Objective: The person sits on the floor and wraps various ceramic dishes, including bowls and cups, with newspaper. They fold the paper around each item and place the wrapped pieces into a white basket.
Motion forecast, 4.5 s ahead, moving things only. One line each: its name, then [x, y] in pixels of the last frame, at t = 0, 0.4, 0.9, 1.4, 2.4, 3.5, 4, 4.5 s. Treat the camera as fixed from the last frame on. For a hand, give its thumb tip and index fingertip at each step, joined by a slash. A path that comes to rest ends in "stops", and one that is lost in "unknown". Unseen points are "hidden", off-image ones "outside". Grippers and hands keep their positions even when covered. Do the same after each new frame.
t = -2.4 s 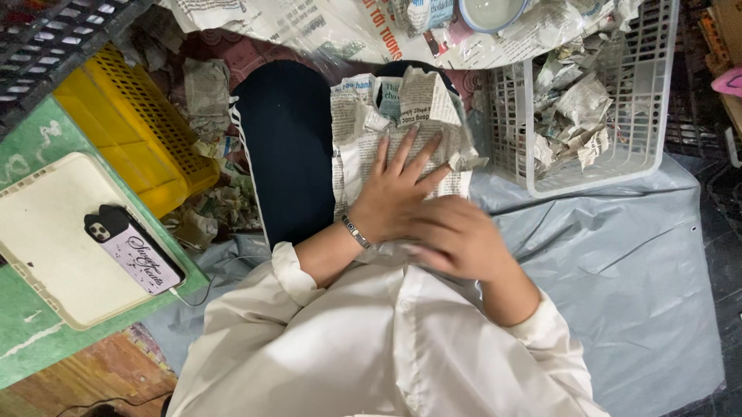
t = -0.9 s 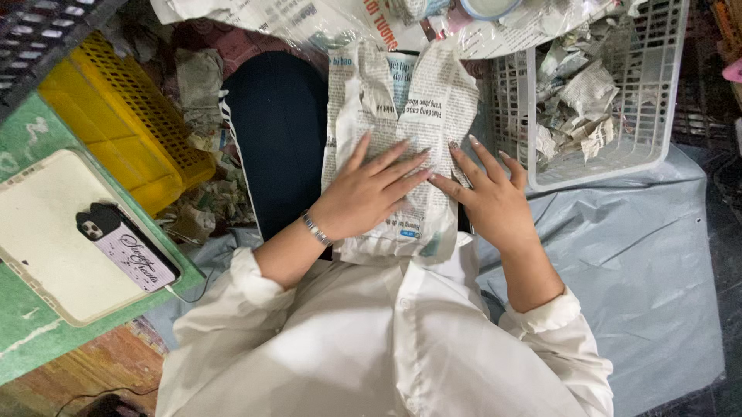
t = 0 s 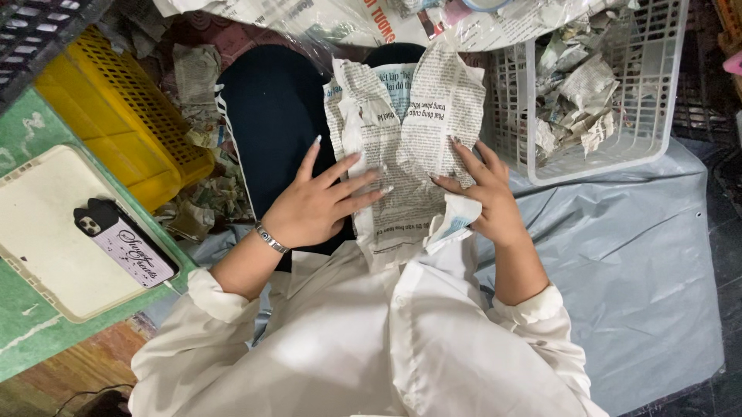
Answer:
torn newspaper sheet with blue patch: [406, 156] [410, 170] [409, 143] [415, 139] [414, 150] [409, 143] [415, 152] [404, 172]
left hand: [345, 220]/[380, 195] [359, 206]/[381, 206] [364, 180]/[353, 186] [375, 171]/[355, 182] [393, 194]/[392, 167] [430, 205]/[395, 137] [431, 205]/[392, 134] [430, 209]/[387, 136]
right hand: [446, 202]/[439, 182] [459, 201]/[462, 194] [472, 175]/[464, 164] [462, 172]/[465, 155] [471, 148]/[475, 144] [426, 183]/[434, 142] [459, 157]/[470, 125] [421, 225]/[443, 170]

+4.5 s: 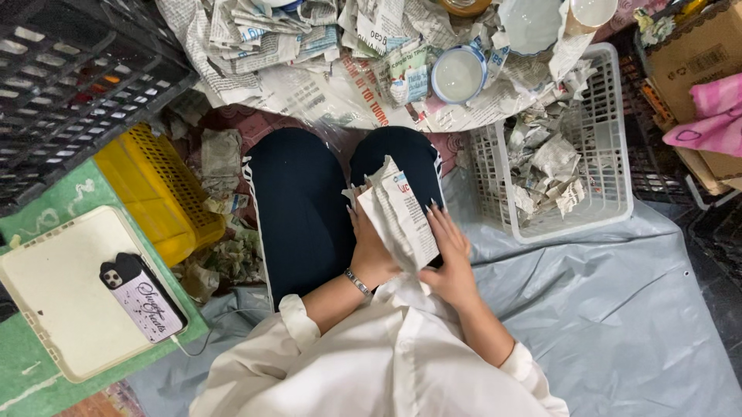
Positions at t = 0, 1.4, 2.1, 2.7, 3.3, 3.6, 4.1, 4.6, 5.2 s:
torn newspaper sheet with blue patch: [400, 220] [410, 203] [413, 202] [474, 172] [407, 202] [409, 185] [402, 176] [406, 177] [411, 177]
left hand: [425, 251]/[384, 190] [386, 254]/[387, 215] [383, 219]/[380, 217] [392, 218]/[373, 180] [378, 233]/[399, 220] [393, 202]/[386, 205] [391, 172]/[389, 161] [408, 199]/[398, 160] [410, 201]/[399, 161]
right hand: [418, 267]/[433, 217] [441, 242]/[428, 235] [443, 203]/[458, 192] [505, 197]/[525, 196] [436, 256]/[431, 225] [440, 198]/[445, 198] [433, 182]/[426, 158] [429, 184]/[431, 159] [429, 184]/[434, 158]

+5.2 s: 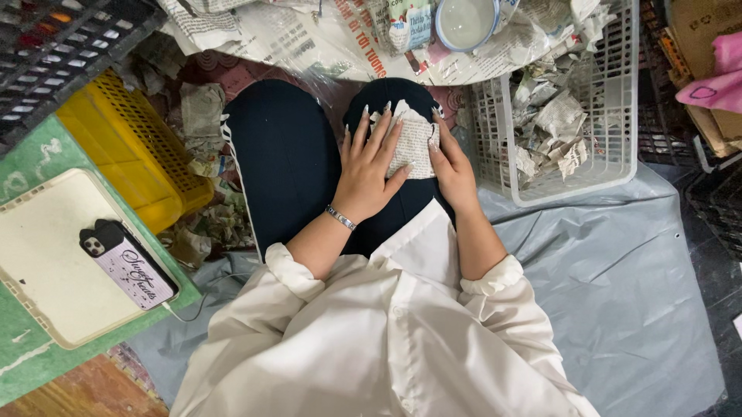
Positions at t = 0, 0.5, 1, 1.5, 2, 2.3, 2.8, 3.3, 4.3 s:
torn newspaper sheet with blue patch: [410, 141] [411, 139] [383, 19] outside outside outside outside stops
left hand: [409, 168]/[398, 122] [404, 167]/[386, 118] [369, 81]/[360, 69] outside outside outside outside outside outside
right hand: [430, 148]/[436, 120] [428, 159]/[441, 125] [433, 87]/[442, 72] outside outside outside outside outside outside

